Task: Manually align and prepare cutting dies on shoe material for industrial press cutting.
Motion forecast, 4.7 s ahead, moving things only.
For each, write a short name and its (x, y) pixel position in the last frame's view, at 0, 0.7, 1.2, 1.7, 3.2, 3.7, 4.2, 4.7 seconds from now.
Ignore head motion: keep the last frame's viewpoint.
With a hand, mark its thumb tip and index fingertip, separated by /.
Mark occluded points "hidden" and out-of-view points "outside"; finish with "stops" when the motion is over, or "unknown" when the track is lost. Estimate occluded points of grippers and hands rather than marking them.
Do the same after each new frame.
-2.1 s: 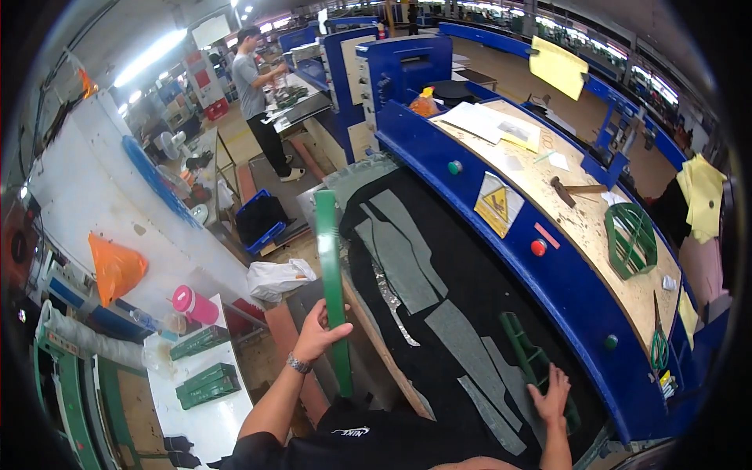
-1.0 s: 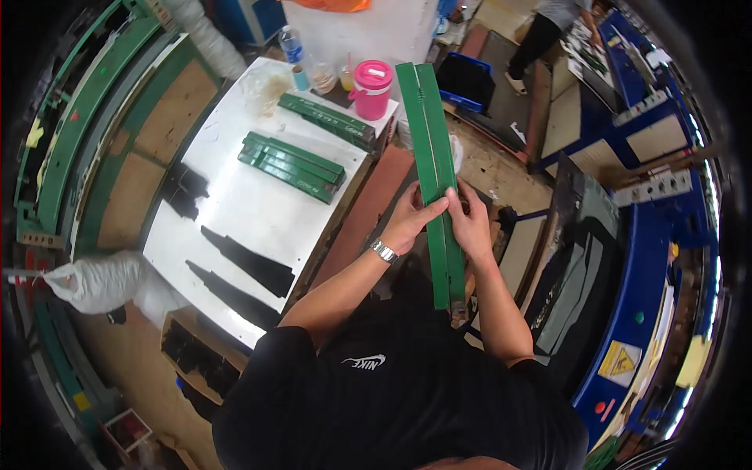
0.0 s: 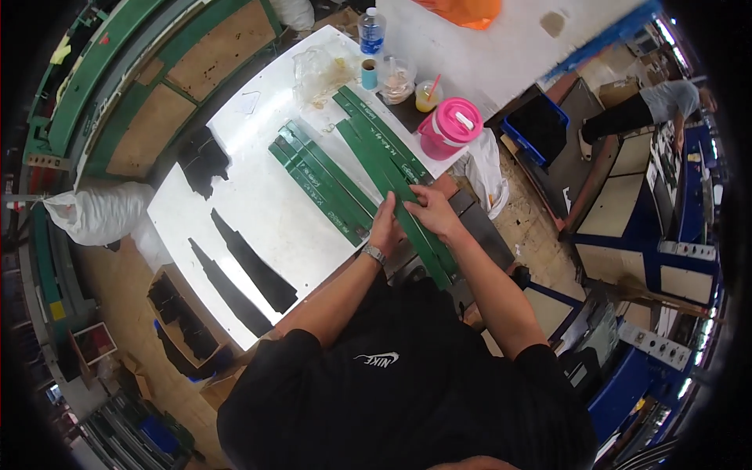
long green cutting die: (394, 200) (369, 153) (376, 155) stops
long green cutting die: (405, 194) (378, 149) (383, 149) stops
plastic drink cup with red straw: (428, 96) (428, 96) (428, 96) (428, 96) (453, 92) (544, 146) (543, 236) (560, 247)
left hand: (397, 196)/(414, 197) (365, 151)/(371, 165) (376, 161)/(376, 161) (367, 154)/(359, 156) (456, 99)/(455, 70) (533, 155)/(553, 124) (534, 237)/(553, 207) (548, 253)/(566, 218)
right hand: (414, 205)/(410, 191) (371, 157)/(387, 154) (407, 192)/(414, 181) (465, 315)/(468, 317) (403, 356)/(404, 358) (497, 340)/(505, 337) (577, 465)/(579, 467) outside

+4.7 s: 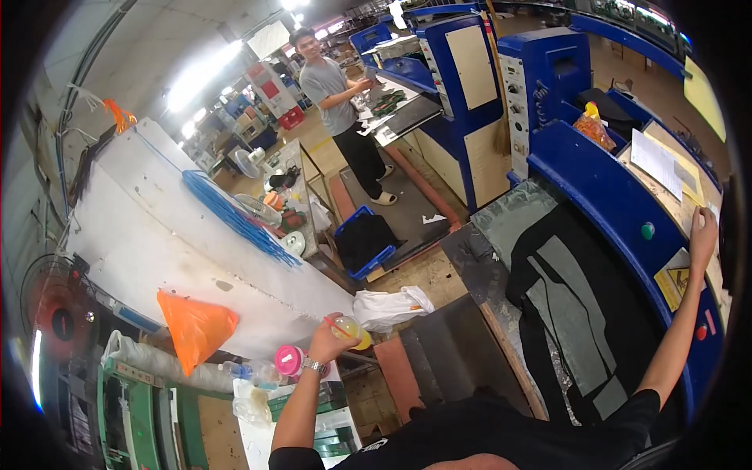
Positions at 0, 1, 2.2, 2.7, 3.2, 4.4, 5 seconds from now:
plastic drink cup with red straw: (350, 333) (409, 310) (496, 355) (486, 364) (481, 363) (468, 367) (472, 368)
left hand: (358, 341)/(339, 317) (411, 330)/(400, 282) (492, 393)/(533, 369) (490, 390)/(533, 374) (479, 399)/(520, 378) (470, 397)/(513, 374) (479, 404)/(523, 379)

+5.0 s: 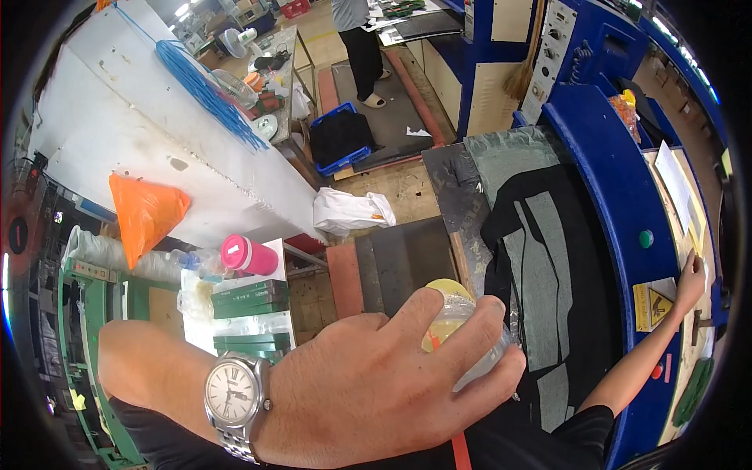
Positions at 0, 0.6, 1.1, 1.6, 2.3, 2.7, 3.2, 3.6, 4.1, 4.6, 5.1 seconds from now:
plastic drink cup with red straw: (464, 331) (467, 333) (467, 329) (428, 310) (318, 270) (359, 255) (383, 261) (456, 280) (539, 326) (560, 328) (583, 312)
left hand: (446, 370)/(511, 354) (450, 368)/(511, 354) (451, 366)/(514, 351) (392, 354)/(456, 280) (313, 310)/(311, 240) (348, 282)/(363, 214) (365, 292)/(400, 225) (427, 318)/(489, 248) (495, 369)/(582, 331) (534, 377)/(601, 354) (538, 354)/(619, 359)

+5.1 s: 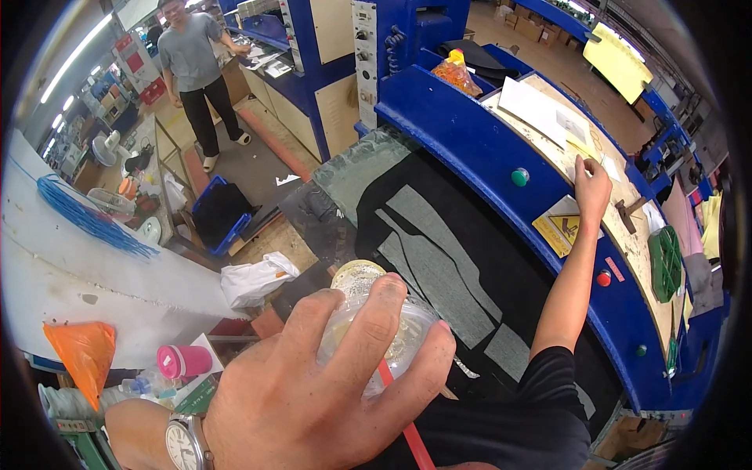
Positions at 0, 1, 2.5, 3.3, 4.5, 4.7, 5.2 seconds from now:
plastic drink cup with red straw: (378, 327) (282, 331) (179, 358) hidden hidden hidden hidden
black fabric sheet with cutouts: (488, 273) (488, 273) (488, 273) (488, 273) (488, 273) (488, 273) (503, 301)
left hand: (350, 379)/(456, 354) (297, 369)/(330, 316) (184, 354)/(170, 355) (145, 388)/(138, 385) (380, 175)/(369, 166) (377, 177)/(364, 174) (377, 177)/(362, 173)
right hand: (580, 157)/(585, 163) (581, 160)/(586, 165) (331, 331)/(337, 321) (349, 351)/(355, 343) (454, 392)/(460, 402) (546, 393)/(534, 398) (575, 372)/(567, 378)

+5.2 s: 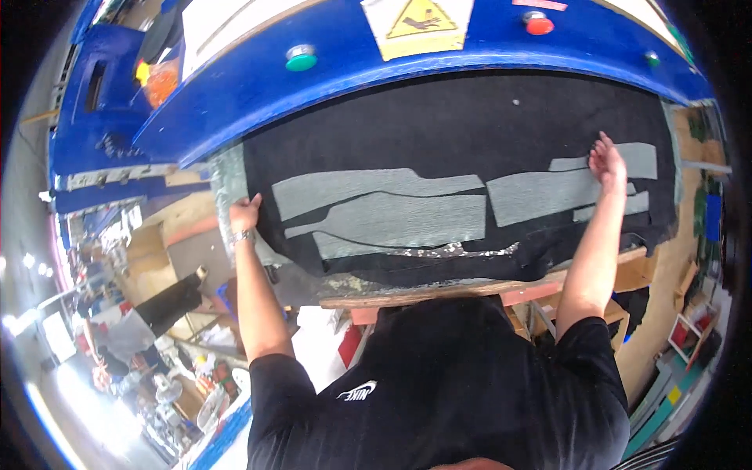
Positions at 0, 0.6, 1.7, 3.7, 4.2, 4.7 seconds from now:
black fabric sheet with cutouts: (458, 176) (446, 184) (475, 186) (480, 187) (418, 140) (418, 140)
left hand: (260, 195)/(251, 208) (261, 213)/(254, 227) (318, 239)/(313, 233) (450, 279)/(440, 286) (479, 270)/(465, 270) (434, 318)/(429, 314)
right hand: (600, 131)/(597, 141) (600, 148)/(602, 157) (645, 257)/(644, 263) (649, 145)/(649, 136) (637, 152)/(644, 148) (480, 284)/(478, 278)

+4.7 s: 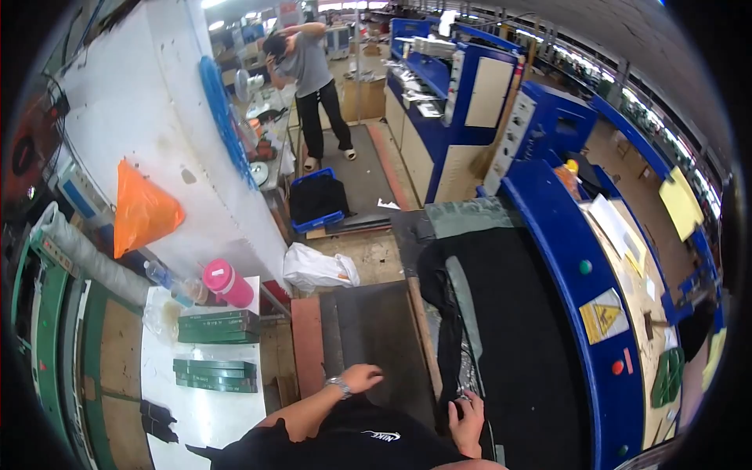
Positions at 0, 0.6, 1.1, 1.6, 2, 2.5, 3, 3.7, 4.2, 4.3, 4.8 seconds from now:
stepped green cutting die: (215, 369) (215, 369) (215, 369) (215, 369) (223, 374) (218, 372) (227, 376) (344, 397) (344, 399) (334, 404) (296, 405)
left hand: (382, 380)/(378, 376) (324, 399)/(326, 401) (303, 389)/(299, 385) (239, 378)/(232, 371) (220, 380)/(224, 366) (212, 379)/(215, 369) (218, 388)/(214, 375) (370, 395)/(370, 389) (366, 388)/(366, 385) (362, 398)/(363, 394) (331, 416)/(333, 417)
right hand: (453, 406)/(458, 402) (403, 353)/(407, 350) (387, 334)/(386, 328) (370, 352)/(373, 346) (399, 401)/(406, 397) (401, 465)/(401, 464) (384, 423)/(391, 421) (433, 368)/(432, 364) (440, 363)/(441, 361) (440, 367)/(442, 365) (424, 374)/(429, 372)

